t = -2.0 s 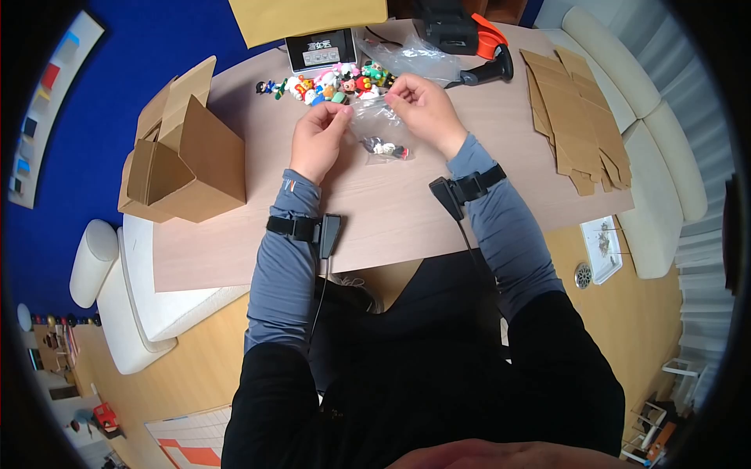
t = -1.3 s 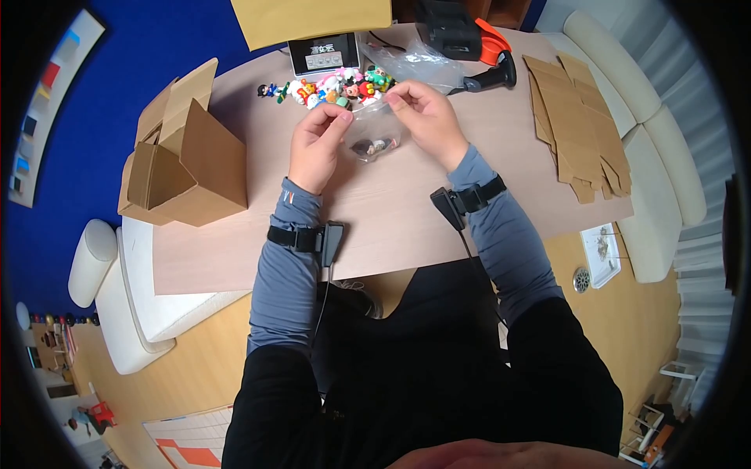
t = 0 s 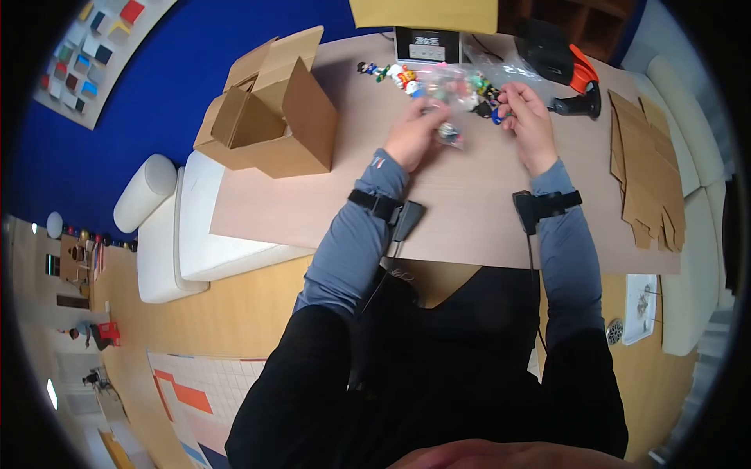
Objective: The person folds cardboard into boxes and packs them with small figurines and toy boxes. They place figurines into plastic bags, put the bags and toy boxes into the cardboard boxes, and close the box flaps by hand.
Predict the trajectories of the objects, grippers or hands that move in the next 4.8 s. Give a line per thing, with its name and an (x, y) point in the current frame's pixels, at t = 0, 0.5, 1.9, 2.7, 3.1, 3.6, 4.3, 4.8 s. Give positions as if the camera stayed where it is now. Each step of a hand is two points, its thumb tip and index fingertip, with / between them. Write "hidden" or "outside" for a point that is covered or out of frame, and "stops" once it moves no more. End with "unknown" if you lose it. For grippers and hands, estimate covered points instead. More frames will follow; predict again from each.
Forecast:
clear plastic bag with black-and-white figurine: (446, 111) (237, 102) (283, 119) (283, 119) (283, 119) (283, 119) hidden hidden
clear plastic zip bag: hidden hidden (523, 80) (511, 78) (514, 76) (489, 104) (470, 112) (466, 110)
left hand: (447, 115)/(448, 111) (231, 115)/(234, 110) (458, 114)/(457, 115) (461, 125)/(461, 125) (461, 125)/(460, 125) (466, 117)/(468, 120) (468, 125)/(470, 118) (462, 124)/(461, 117)
right hand: (509, 87)/(501, 88) (512, 90)/(510, 94) (512, 113)/(515, 103) (530, 108)/(532, 102) (538, 86)/(540, 84) (516, 84)/(511, 82) (469, 131)/(470, 125) (474, 123)/(473, 120)

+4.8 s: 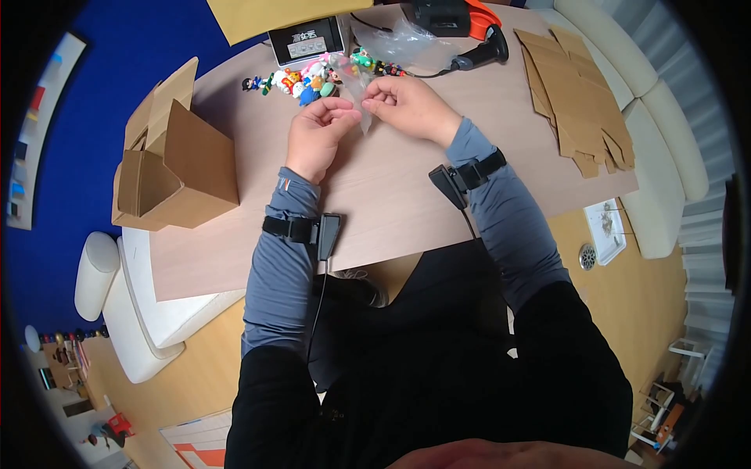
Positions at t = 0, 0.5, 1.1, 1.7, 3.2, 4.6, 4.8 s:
clear plastic zip bag: (357, 96) (354, 88) (353, 90) (296, 84) (316, 94) stops
black-haired figurine in blue with a flat base: hidden hidden hidden (392, 89) (360, 97) (356, 97) (353, 96)
left hand: (354, 113)/(352, 105) (357, 113)/(354, 108) (337, 100)/(329, 94) (277, 92)/(273, 96) (335, 105)/(333, 109) (324, 102)/(326, 102) (321, 101)/(323, 101)
right hand: (367, 107)/(366, 104) (361, 113)/(358, 110) (371, 94)/(374, 95) (397, 100)/(407, 83) (367, 97)/(360, 89) (366, 101)/(367, 91) (367, 102)/(371, 93)

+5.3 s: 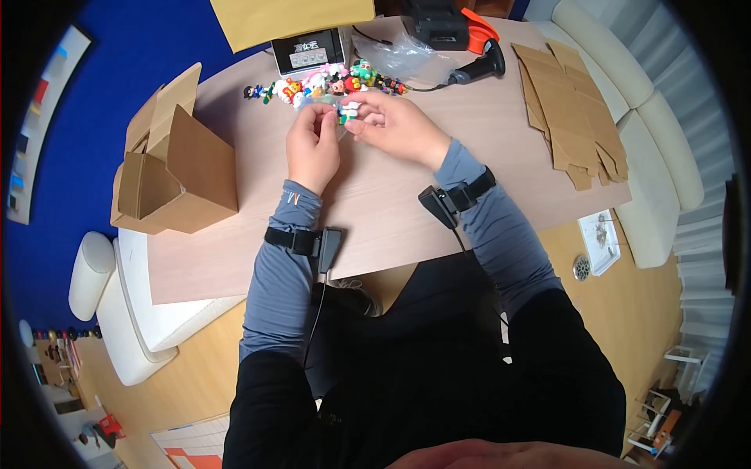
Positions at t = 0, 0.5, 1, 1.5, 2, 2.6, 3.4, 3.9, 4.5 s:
clear plastic zip bag: (331, 115) (355, 127) (365, 125) (363, 127) (361, 127) (362, 137) (371, 130) (356, 133) (361, 127)
black-haired figurine in blue with a flat base: (344, 114) (357, 121) (369, 129) (365, 133) (365, 134) (363, 144) (370, 135) (357, 143) (357, 143)
left hand: (333, 113)/(334, 113) (349, 121)/(353, 119) (363, 131)/(353, 114) (349, 119)/(348, 114) (335, 113)/(341, 115) (344, 116)/(350, 118) (355, 122)/(362, 127) (359, 130)/(353, 112) (357, 134)/(365, 125)
right hand: (351, 124)/(348, 113) (360, 120)/(354, 105) (375, 95)/(363, 94) (370, 99)/(367, 98) (370, 96)/(380, 105) (358, 115)/(363, 119) (370, 96)/(368, 98) (369, 100)/(368, 100) (383, 95)/(382, 94)

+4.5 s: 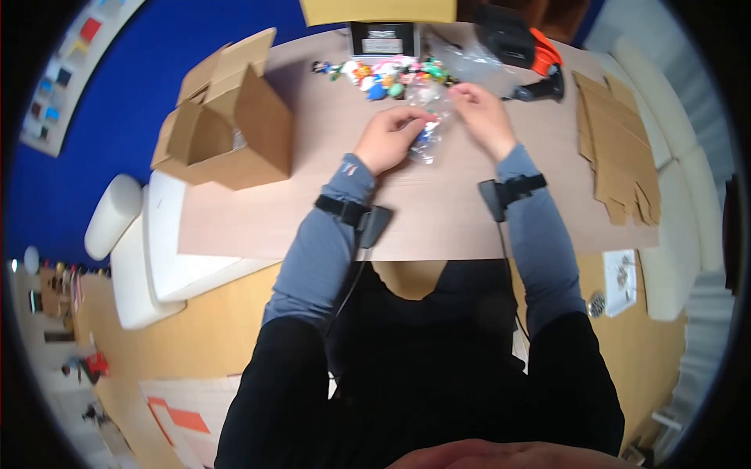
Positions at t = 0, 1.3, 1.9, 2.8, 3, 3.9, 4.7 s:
clear plastic zip bag: (427, 121) (225, 137) stops
black-haired figurine in blue with a flat base: (424, 135) hidden (236, 141) stops
clear plastic zip bag: hidden (485, 66) (485, 66) (434, 92) (415, 87) (430, 124) (419, 114)
left hand: (424, 127)/(432, 120) (219, 124)/(215, 118) (426, 100)/(425, 97) (409, 93)/(412, 97) (396, 89)/(398, 93) (426, 114)/(429, 120) (401, 98)/(404, 107)
right hand: (453, 95)/(451, 94) (485, 83)/(486, 86) (451, 97)/(450, 80) (472, 80)/(468, 74) (454, 93)/(451, 95) (426, 129)/(433, 131) (443, 107)/(443, 114)

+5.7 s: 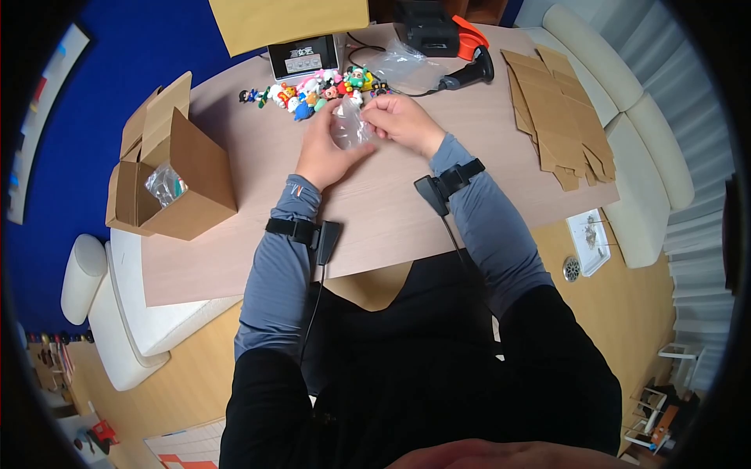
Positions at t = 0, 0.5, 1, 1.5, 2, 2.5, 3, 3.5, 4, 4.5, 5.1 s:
clear plastic zip bag: (351, 124) (351, 124) (351, 131) (353, 125) (347, 117) (344, 113) (342, 112) (347, 120) (348, 123) (344, 127) (349, 133)
green figurine: (356, 79) (356, 79) (356, 79) (356, 79) (356, 79) (360, 81) (372, 65) (353, 106) (355, 114) (349, 119) (351, 131)
left hand: (370, 147)/(341, 103) (368, 144)/(342, 126) (351, 125)/(340, 134) (361, 138)/(345, 130) (355, 136)/(336, 133) (348, 130)/(331, 131) (348, 129)/(329, 132) (356, 136)/(333, 132) (361, 133)/(342, 127) (334, 119)/(330, 121) (344, 117)/(342, 118)
right hand: (363, 115)/(362, 124) (363, 115)/(359, 121) (354, 130)/(355, 130) (364, 119)/(368, 123) (367, 85)/(366, 74) (356, 89)/(355, 73) (375, 67)/(376, 59) (362, 98)/(357, 101) (361, 108)/(360, 103) (352, 119)/(355, 113) (350, 119)/(340, 114)

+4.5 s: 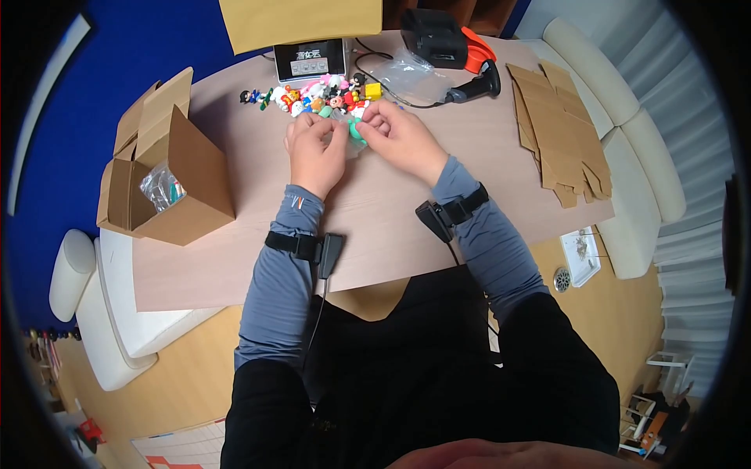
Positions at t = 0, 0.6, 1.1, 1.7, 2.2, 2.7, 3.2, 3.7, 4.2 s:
clear plastic zip bag: (350, 136) (355, 142) (352, 132) (355, 147) (368, 159) (363, 169) (381, 168) (382, 158) (383, 147)
green figurine: (357, 129) (358, 141) (365, 116) (359, 123) (360, 141) (357, 136) (373, 151) (380, 143) (380, 139)
left hand: (342, 128)/(337, 129) (353, 127)/(351, 127) (347, 120)/(345, 119) (338, 115)/(341, 122) (341, 130)/(354, 129) (342, 123)/(355, 122) (362, 133)/(372, 135) (373, 153)/(377, 125) (363, 140)/(366, 131)
right hand: (361, 129)/(364, 123) (359, 129)/(347, 122) (361, 131)/(360, 105) (370, 129)/(371, 122) (376, 130)/(372, 124) (369, 132)/(368, 125) (371, 129)/(367, 126) (375, 118)/(371, 120) (383, 109)/(381, 113)

